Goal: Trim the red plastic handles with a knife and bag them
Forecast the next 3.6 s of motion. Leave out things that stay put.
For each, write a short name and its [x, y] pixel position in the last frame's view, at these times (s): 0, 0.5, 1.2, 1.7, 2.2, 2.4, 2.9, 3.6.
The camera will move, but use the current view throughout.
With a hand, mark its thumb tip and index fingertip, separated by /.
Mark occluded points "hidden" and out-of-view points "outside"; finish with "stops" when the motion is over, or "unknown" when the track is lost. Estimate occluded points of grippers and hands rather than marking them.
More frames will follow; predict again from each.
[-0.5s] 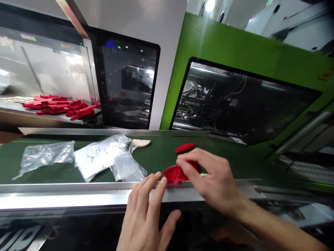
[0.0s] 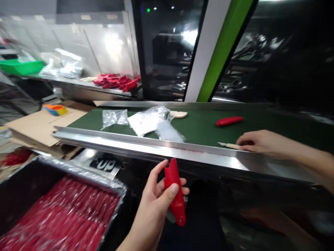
red plastic handle: [175, 192] [166, 225] [176, 205] [185, 207] [185, 204] [185, 203] [179, 202] [182, 205]
craft knife with cream handle: [235, 146] [214, 215] [213, 244] [230, 225] [227, 214] [226, 213] [222, 215] [222, 212]
left hand: [177, 180]/[165, 163] [162, 204]/[164, 189] [163, 198]/[161, 188] [170, 208]/[168, 199] [168, 207]/[172, 205] [168, 207]/[172, 208] [162, 205]/[164, 205] [166, 211]/[169, 212]
right hand: [238, 146]/[239, 144] [202, 226]/[198, 209] [198, 240]/[196, 228] [217, 221]/[213, 213] [213, 213]/[211, 203] [213, 212]/[210, 201] [210, 215]/[206, 204] [210, 214]/[207, 198]

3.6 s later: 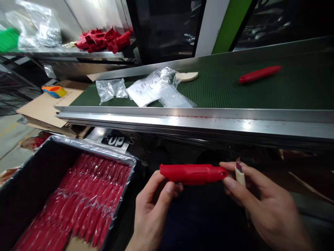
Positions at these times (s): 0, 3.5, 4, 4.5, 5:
red plastic handle: [193, 174] [211, 194] [204, 205] [203, 208] [197, 201]
craft knife with cream handle: [241, 178] [269, 177] [265, 179] [265, 182] [248, 203]
left hand: [174, 180]/[178, 180] [211, 177]/[219, 180] [203, 180]/[213, 184] [202, 183]/[212, 188] [197, 171]/[207, 176]
right hand: [226, 181]/[222, 165] [267, 186]/[245, 164] [251, 189]/[226, 176] [248, 189]/[225, 176] [237, 209]/[211, 199]

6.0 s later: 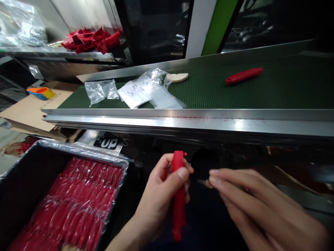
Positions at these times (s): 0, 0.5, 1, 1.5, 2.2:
red plastic handle: [178, 195] [180, 206] [180, 208] [177, 206] [187, 205]
craft knife with cream handle: [230, 187] [233, 183] [234, 181] [226, 180] [227, 178]
left hand: [187, 168]/[186, 167] [203, 193]/[192, 185] [202, 195]/[193, 189] [194, 195]/[196, 188] [211, 201]/[198, 193]
right hand: [230, 201]/[210, 189] [223, 187]/[200, 175] [228, 187]/[207, 177] [223, 191]/[201, 179] [208, 167]/[207, 180]

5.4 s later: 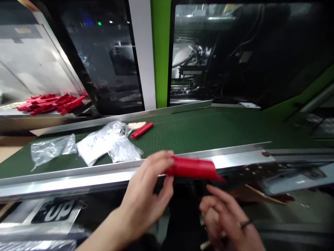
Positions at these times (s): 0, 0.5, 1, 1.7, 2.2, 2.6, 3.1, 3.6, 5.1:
red plastic handle: [194, 169] outside outside outside outside outside outside outside outside
craft knife with cream handle: [224, 236] outside outside outside outside outside outside [171, 249] outside
left hand: [166, 172]/[172, 158] outside/[117, 235] outside outside outside/[107, 247] outside/[108, 245] outside outside/[147, 248] outside
right hand: [217, 208]/[208, 188] outside outside outside/[170, 243] [168, 250]/[162, 239] [165, 248]/outside [170, 244]/[158, 240] [148, 249]/outside outside

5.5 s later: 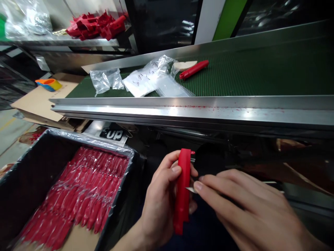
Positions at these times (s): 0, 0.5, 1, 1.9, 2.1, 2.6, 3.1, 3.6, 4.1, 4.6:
red plastic handle: [183, 190] [178, 176] [182, 193] [179, 198] [180, 198] [182, 198] [182, 197] [183, 206] [182, 212] [182, 214]
craft knife with cream handle: [227, 188] [223, 206] [236, 163] [234, 169] [232, 171] [235, 173] [233, 172] [232, 166] [237, 161] [243, 156]
left hand: [180, 165]/[189, 156] [175, 154]/[180, 145] [202, 183]/[188, 163] [188, 188]/[193, 169] [189, 188]/[197, 169] [193, 190]/[202, 171] [190, 190]/[201, 172] [178, 186]/[207, 181] [176, 188]/[207, 201] [179, 194]/[218, 206]
right hand: [219, 199]/[195, 190] [220, 213]/[197, 208] [221, 174]/[201, 161] [227, 180]/[206, 168] [220, 181]/[200, 170] [223, 182]/[203, 172] [225, 181]/[205, 171] [228, 179]/[209, 165] [220, 177]/[202, 173] [236, 168]/[221, 156]

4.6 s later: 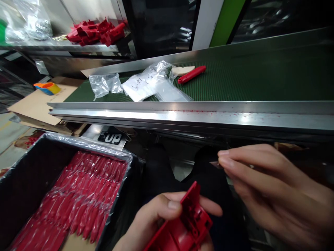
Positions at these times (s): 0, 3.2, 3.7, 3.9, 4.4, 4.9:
red plastic handle: [182, 224] hidden [149, 163] [153, 167] [157, 172] [187, 161]
craft knife with cream handle: [243, 165] [210, 90] stops
small clear plastic bag: hidden [172, 70] [195, 45] [185, 96] [173, 165] [178, 176]
right hand: [236, 175]/[220, 164] [181, 72]/[179, 75] [207, 45]/[204, 43] [192, 95]/[189, 98] [188, 162]/[186, 154] [214, 163]/[205, 161]

